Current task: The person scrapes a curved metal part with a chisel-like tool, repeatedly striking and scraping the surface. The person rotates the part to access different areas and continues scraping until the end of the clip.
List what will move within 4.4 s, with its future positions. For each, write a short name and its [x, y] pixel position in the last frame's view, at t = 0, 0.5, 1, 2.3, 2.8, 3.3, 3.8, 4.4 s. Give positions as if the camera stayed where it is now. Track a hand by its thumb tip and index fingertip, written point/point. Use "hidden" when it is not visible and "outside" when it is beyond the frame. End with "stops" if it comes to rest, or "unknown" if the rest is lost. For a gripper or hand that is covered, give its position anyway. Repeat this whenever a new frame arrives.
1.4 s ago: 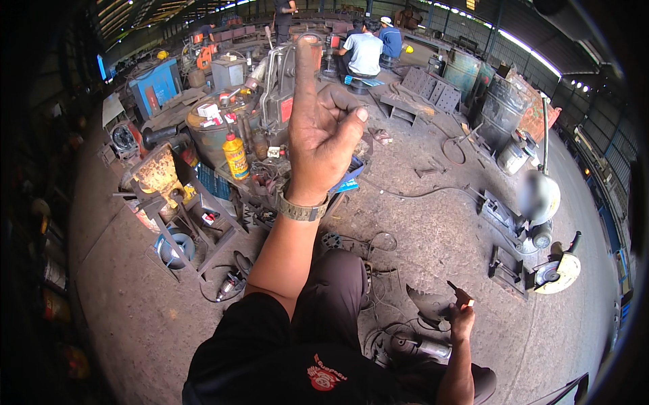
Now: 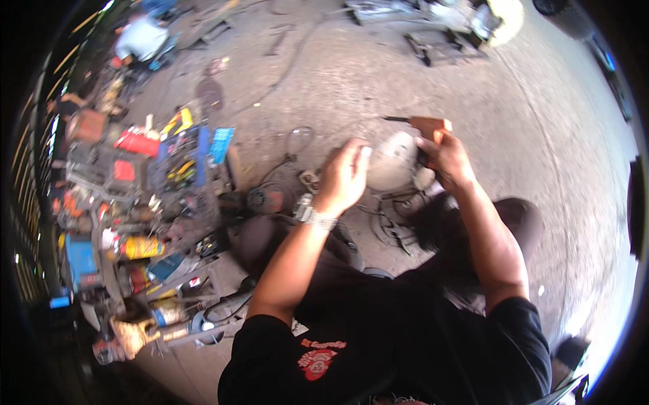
orange pistol-grip soldering iron: [428, 125] [424, 129] [431, 124] [390, 160] stops
curved gray welding mask shell: [391, 162] [398, 166] [384, 156] [358, 129] stops
left hand: [367, 151]/[368, 149] [374, 159]/[371, 160] [363, 149]/[360, 154] [327, 134]/[327, 138] stops
right hand: [417, 141]/[422, 135] [416, 145]/[418, 141] [418, 136]/[421, 135] [387, 176]/[390, 158] stops

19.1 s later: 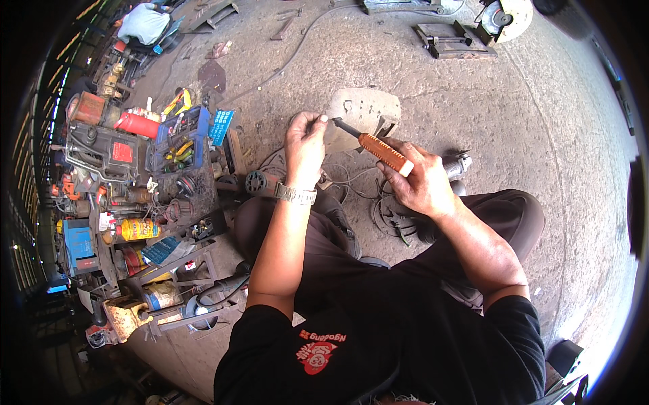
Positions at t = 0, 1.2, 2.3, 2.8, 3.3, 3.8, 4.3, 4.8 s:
orange pistol-grip soldering iron: [384, 152] [382, 153] [381, 153] [380, 153] [379, 154] [443, 106] [442, 109] [436, 111]
curved gray welding mask shell: [362, 115] [361, 116] [362, 117] [362, 117] [361, 117] [359, 120] [365, 124] [363, 130]
left hand: [323, 119]/[324, 121] [324, 120]/[325, 122] [324, 118]/[323, 122] [324, 118]/[323, 124] [324, 118]/[323, 124] [316, 123]/[317, 123] [308, 127]/[309, 126] [309, 129]/[313, 124]

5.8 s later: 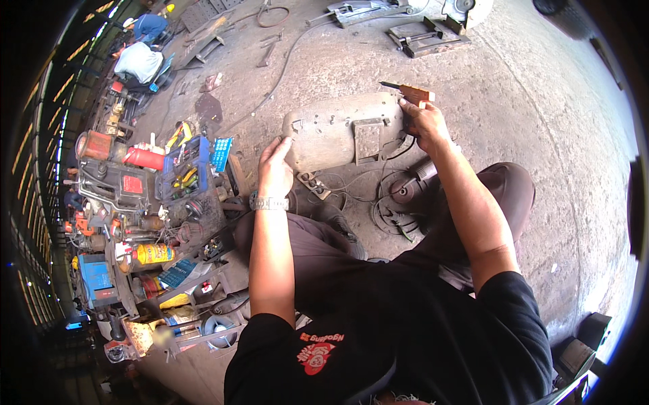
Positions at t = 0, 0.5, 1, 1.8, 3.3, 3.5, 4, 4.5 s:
orange pistol-grip soldering iron: [416, 95] [407, 88] [427, 89] [431, 88] [381, 75] [380, 46] [432, 83] [469, 118]
curved gray welding mask shell: [343, 132] [333, 127] [312, 116] [359, 111] [328, 148] stops
left hand: [290, 140]/[293, 134] [271, 141]/[278, 135] [274, 150]/[276, 144] [338, 182]/[322, 172] [326, 175]/[329, 178] [317, 183]/[319, 184] [314, 199]/[309, 197] [327, 194]/[323, 196]
right hand: [402, 102]/[407, 102] [394, 101]/[395, 96] [410, 92]/[413, 93] [406, 97]/[412, 88] [386, 77]/[377, 81] [379, 36]/[367, 37] [526, 76]/[522, 70] [469, 125]/[467, 127]

